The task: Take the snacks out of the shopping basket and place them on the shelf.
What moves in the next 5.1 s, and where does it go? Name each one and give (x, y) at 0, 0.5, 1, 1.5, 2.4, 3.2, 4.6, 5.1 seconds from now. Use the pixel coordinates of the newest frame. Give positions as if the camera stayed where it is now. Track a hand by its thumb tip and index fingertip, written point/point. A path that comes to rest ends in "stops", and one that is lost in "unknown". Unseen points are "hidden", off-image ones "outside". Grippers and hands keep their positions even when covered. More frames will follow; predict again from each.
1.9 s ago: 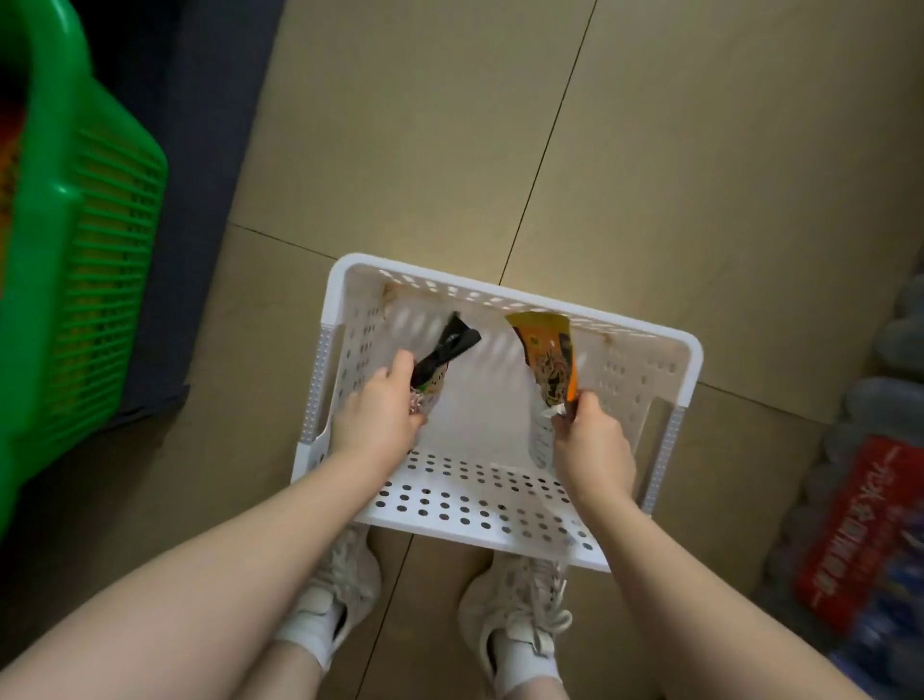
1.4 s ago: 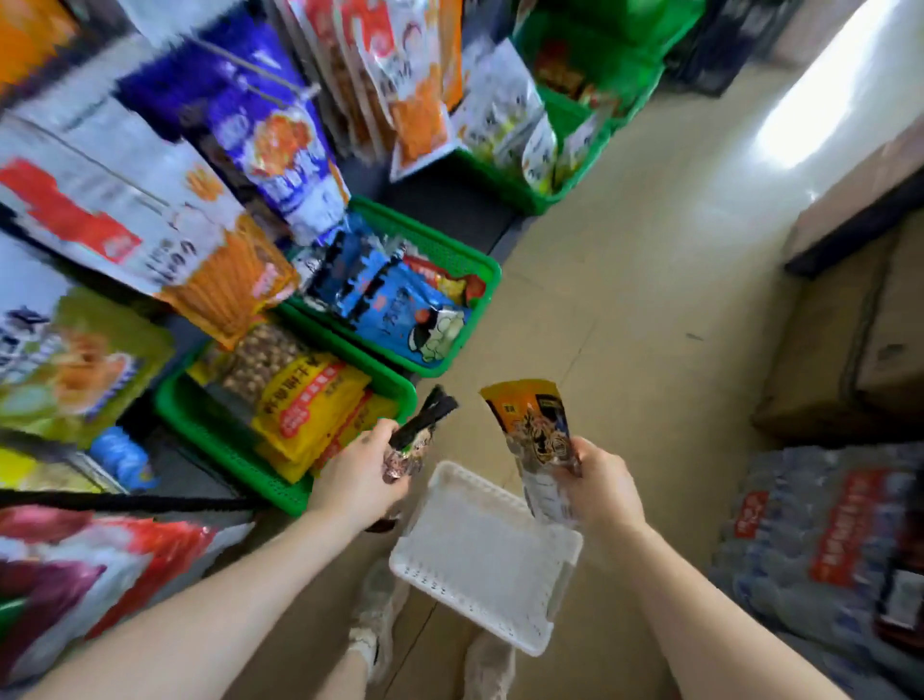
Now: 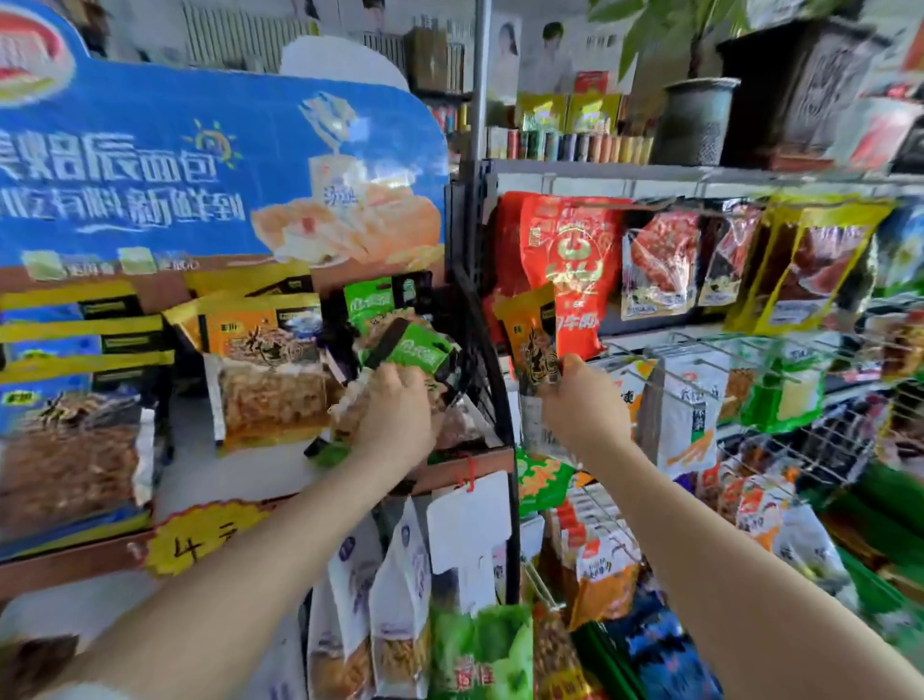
green and black garlic peanut bag: (397, 382) (413, 387) (416, 386) (403, 386) stops
orange and black peanut bag: (536, 364) (545, 371) (545, 375) (376, 337) (223, 396) (157, 399) (150, 383) (150, 383)
blue and black peanut bag: (75, 455) (75, 455) (75, 455) (75, 455) (61, 450) (40, 458) (69, 442) (62, 459)
blue and black peanut bag: (69, 303) (69, 303) (69, 303) (69, 303) (69, 303) (69, 303) outside outside
left hand: (434, 411)/(414, 378) (440, 401)/(359, 364) (413, 431)/(358, 377) (153, 492)/(148, 479) (83, 522)/(81, 414) (25, 439)/(26, 383) (20, 370)/outside (61, 420)/(3, 359)
right hand: (551, 382)/(562, 381) (568, 385)/(574, 387) (568, 388)/(572, 393) (428, 368)/(419, 317) (253, 468)/(244, 384) (149, 364)/(155, 332) (65, 305)/(57, 271) (100, 314)/(65, 282)

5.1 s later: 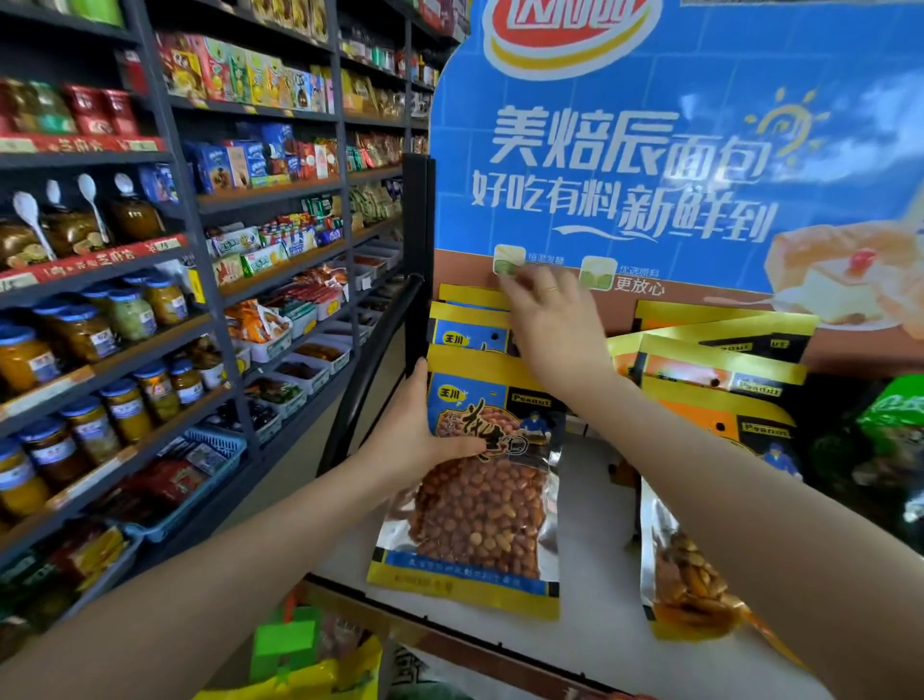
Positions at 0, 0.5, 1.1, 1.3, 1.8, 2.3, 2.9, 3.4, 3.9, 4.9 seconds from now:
blue and black peanut bag: (479, 483) (477, 503) (474, 503) (473, 505) (476, 499) (483, 489) (485, 443) (472, 424) (473, 444) (466, 455)
blue and black peanut bag: (474, 336) (474, 336) (474, 336) (474, 336) (474, 336) (491, 354) (506, 329) (496, 316) (493, 340) (493, 340)
blue and black peanut bag: (476, 299) (498, 316) stops
yellow-edged blue peanut bag: hidden (486, 301) (495, 301) (497, 299) (506, 285) (510, 284) (510, 284) (510, 284) (479, 285) (501, 284)
left hand: (487, 438)/(450, 350) (490, 455)/(431, 359) (483, 474)/(432, 372) (483, 471)/(434, 372) (476, 461)/(435, 373) (481, 556)/(456, 413) (474, 506)/(413, 412) (459, 489)/(413, 387) (496, 544)/(454, 400) (557, 455)/(531, 375)
right hand: (536, 322)/(514, 280) (557, 314)/(545, 260) (563, 308)/(541, 276) (545, 298)/(537, 301) (571, 329)/(550, 309) (507, 348)/(512, 351) (535, 374)/(593, 341) (523, 341)/(553, 324) (538, 316)/(509, 283) (695, 314)/(678, 302)

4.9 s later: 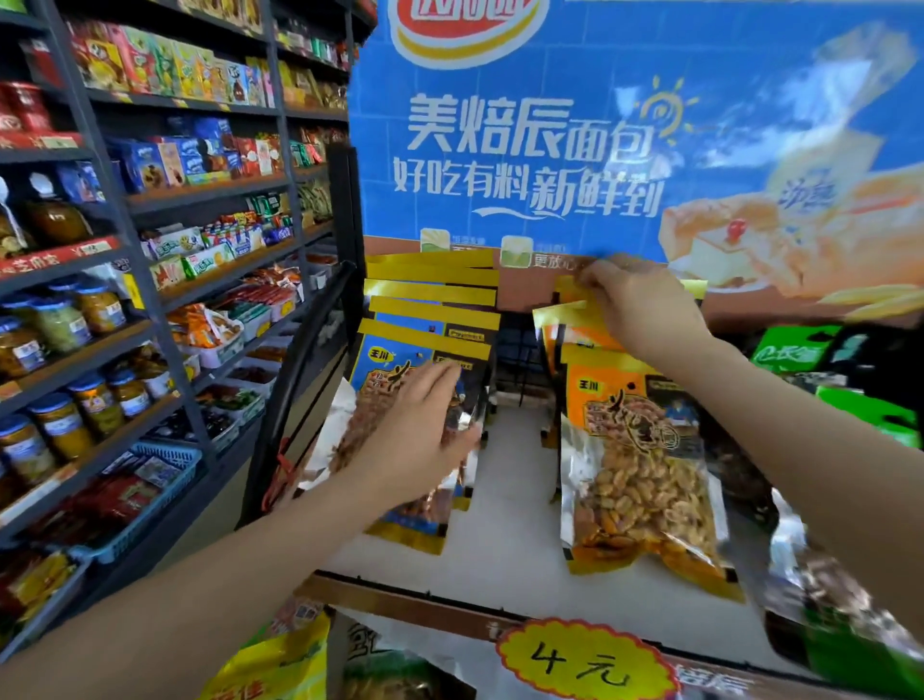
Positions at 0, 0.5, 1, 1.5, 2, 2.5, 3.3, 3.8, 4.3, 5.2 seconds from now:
orange and black peanut bag: (640, 462) (640, 462) (647, 465) (646, 471) (623, 475) (618, 445) (616, 427) (604, 427) (606, 424) (592, 428)
orange and black peanut bag: (577, 329) (612, 328) (621, 333) (621, 333) (595, 332) (577, 318) (585, 300) (593, 303) (616, 308) (616, 308)
orange and black peanut bag: (621, 293) (613, 290) (596, 293) (631, 290) (631, 290) (631, 290) (624, 287) (610, 284) (633, 284) (633, 284)
green and black garlic peanut bag: (801, 361) (801, 361) (801, 361) (801, 361) (801, 361) (801, 361) (801, 361) (801, 361) (786, 367) (817, 378)
left hand: (485, 421)/(460, 349) (546, 341)/(555, 349) (578, 369)/(562, 374) (597, 427)/(583, 410) (580, 429)/(559, 380) (616, 453)/(531, 376) (614, 474)/(543, 360) (606, 496)/(534, 389) (644, 493)/(590, 370) (867, 385)/(872, 368)
right hand: (605, 285)/(591, 275) (616, 303)/(576, 276) (613, 294)/(606, 275) (596, 356)/(597, 373) (598, 370)/(593, 354) (605, 342)/(590, 326) (585, 290)/(615, 274) (634, 287)/(658, 279) (850, 365)/(835, 361) (857, 360)/(867, 373)

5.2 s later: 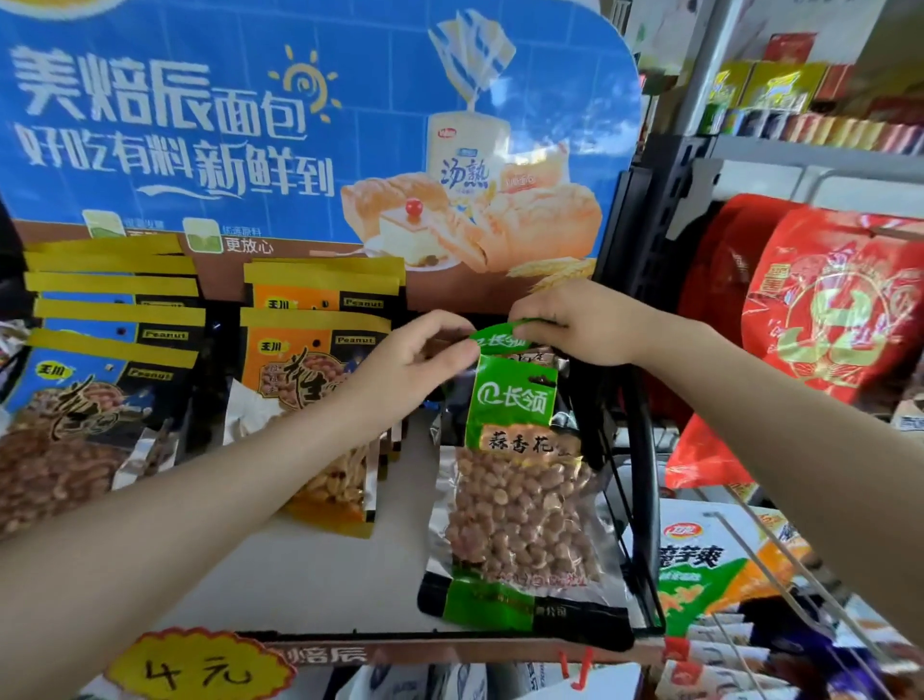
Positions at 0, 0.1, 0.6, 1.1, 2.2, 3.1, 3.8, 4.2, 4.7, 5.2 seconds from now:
green and black garlic peanut bag: (523, 495) (523, 496) (522, 507) (510, 504) (488, 509) (456, 504) (518, 495) (520, 458) (522, 462) (538, 463)
green and black garlic peanut bag: (517, 346) (520, 349) (525, 375) (498, 363) (500, 357) (532, 380) (481, 372) (478, 364) (468, 375) (468, 375)
green and black garlic peanut bag: hidden hidden (469, 355) (469, 366) (497, 312) (469, 323) stops
left hand: (490, 351)/(491, 335) (507, 405)/(511, 352) (470, 403)/(499, 385) (440, 389)/(472, 373) (478, 330)/(478, 304) (446, 382)/(471, 366) (491, 593)/(453, 451) (497, 527)/(441, 427) (504, 535)/(441, 426) (513, 534)/(451, 412)
right hand: (510, 328)/(525, 339) (500, 349)/(519, 358) (490, 315)/(483, 328) (506, 350)/(481, 354) (548, 298)/(543, 300) (526, 364)/(534, 362) (498, 444)/(515, 357) (485, 365)/(498, 330) (517, 495)/(504, 319) (500, 441)/(512, 313)

